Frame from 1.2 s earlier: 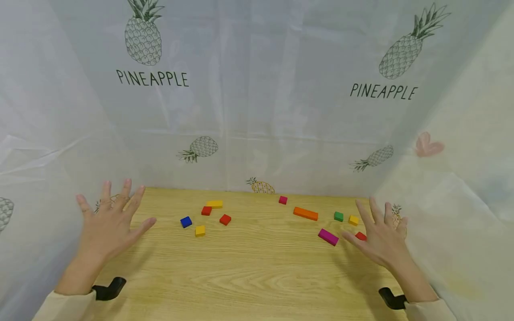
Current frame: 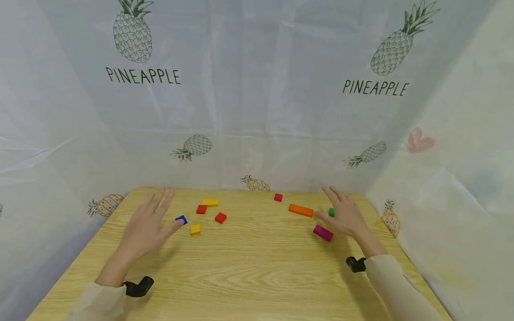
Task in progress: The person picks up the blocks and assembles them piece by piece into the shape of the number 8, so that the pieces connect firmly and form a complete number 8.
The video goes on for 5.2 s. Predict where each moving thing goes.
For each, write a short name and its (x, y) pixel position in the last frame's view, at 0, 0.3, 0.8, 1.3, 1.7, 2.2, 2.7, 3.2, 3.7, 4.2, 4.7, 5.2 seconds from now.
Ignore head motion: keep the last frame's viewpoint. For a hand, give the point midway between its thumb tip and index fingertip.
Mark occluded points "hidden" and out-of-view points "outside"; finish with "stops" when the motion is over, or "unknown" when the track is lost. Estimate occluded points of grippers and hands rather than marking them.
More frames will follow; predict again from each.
left hand: (175, 208) (182, 210) (189, 215) (193, 219) (195, 220) (195, 222) (194, 226) (194, 229) stops
right hand: (323, 201) (318, 201) (312, 202) (308, 207) (307, 211) (306, 213) (306, 213) (306, 213) (306, 213) (306, 214) (306, 213) (302, 211)

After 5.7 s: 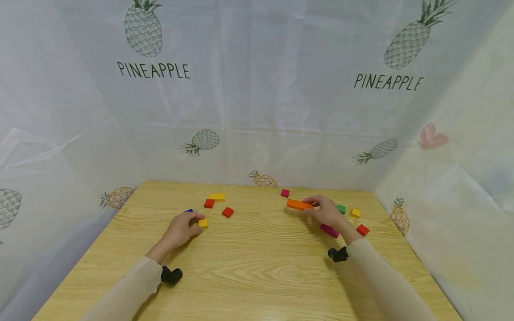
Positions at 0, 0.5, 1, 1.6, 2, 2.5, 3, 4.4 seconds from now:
long orange block: (300, 205) (294, 208) (284, 219) (273, 232) (270, 238) (267, 242) stops
right hand: (306, 208) (300, 212) (290, 223) (278, 236) (274, 242) (272, 247) stops

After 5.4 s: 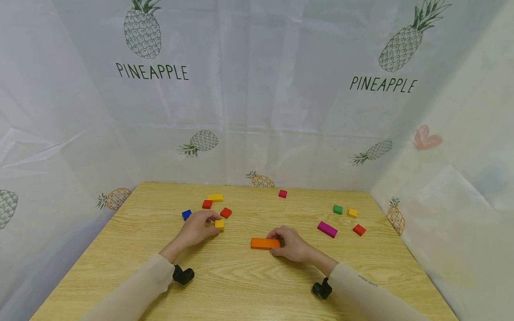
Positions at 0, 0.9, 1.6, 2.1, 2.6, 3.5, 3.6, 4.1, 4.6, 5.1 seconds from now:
small yellow square block: (219, 225) (240, 227) (247, 231) stops
left hand: (220, 228) (241, 231) (249, 236) (249, 238) (249, 238) (249, 238) (249, 238) (249, 238) (241, 225) (232, 214)

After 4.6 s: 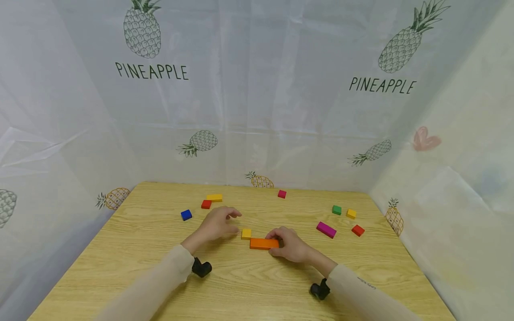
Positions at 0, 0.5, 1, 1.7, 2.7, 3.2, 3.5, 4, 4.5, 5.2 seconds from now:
small red square block: (225, 212) (225, 212) (225, 212) (225, 213) (225, 212) (226, 221) (229, 231) (241, 247) (244, 251) (244, 251)
left hand: (240, 225) (231, 214) (225, 215) (227, 216) (227, 217) (228, 227) (231, 237) (243, 253) (247, 257) (248, 257)

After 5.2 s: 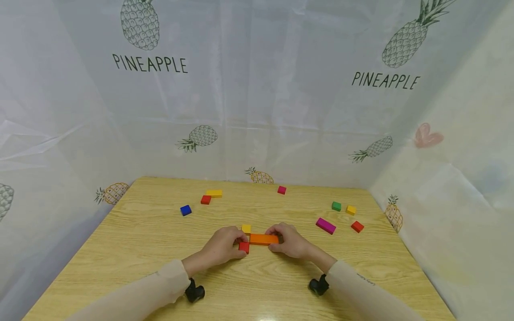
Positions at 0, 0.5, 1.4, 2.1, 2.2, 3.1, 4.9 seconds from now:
right hand: (269, 246) (268, 245) (268, 245) (268, 246) (269, 245) (311, 209) (338, 208)

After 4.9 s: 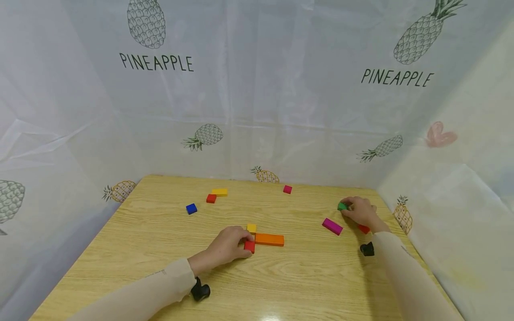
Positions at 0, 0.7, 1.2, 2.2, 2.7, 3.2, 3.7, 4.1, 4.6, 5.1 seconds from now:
small green square block: (342, 206) (327, 200) (307, 208) (292, 227) (289, 230) stops
right hand: (346, 209) (329, 203) (309, 212) (292, 232) (289, 236) stops

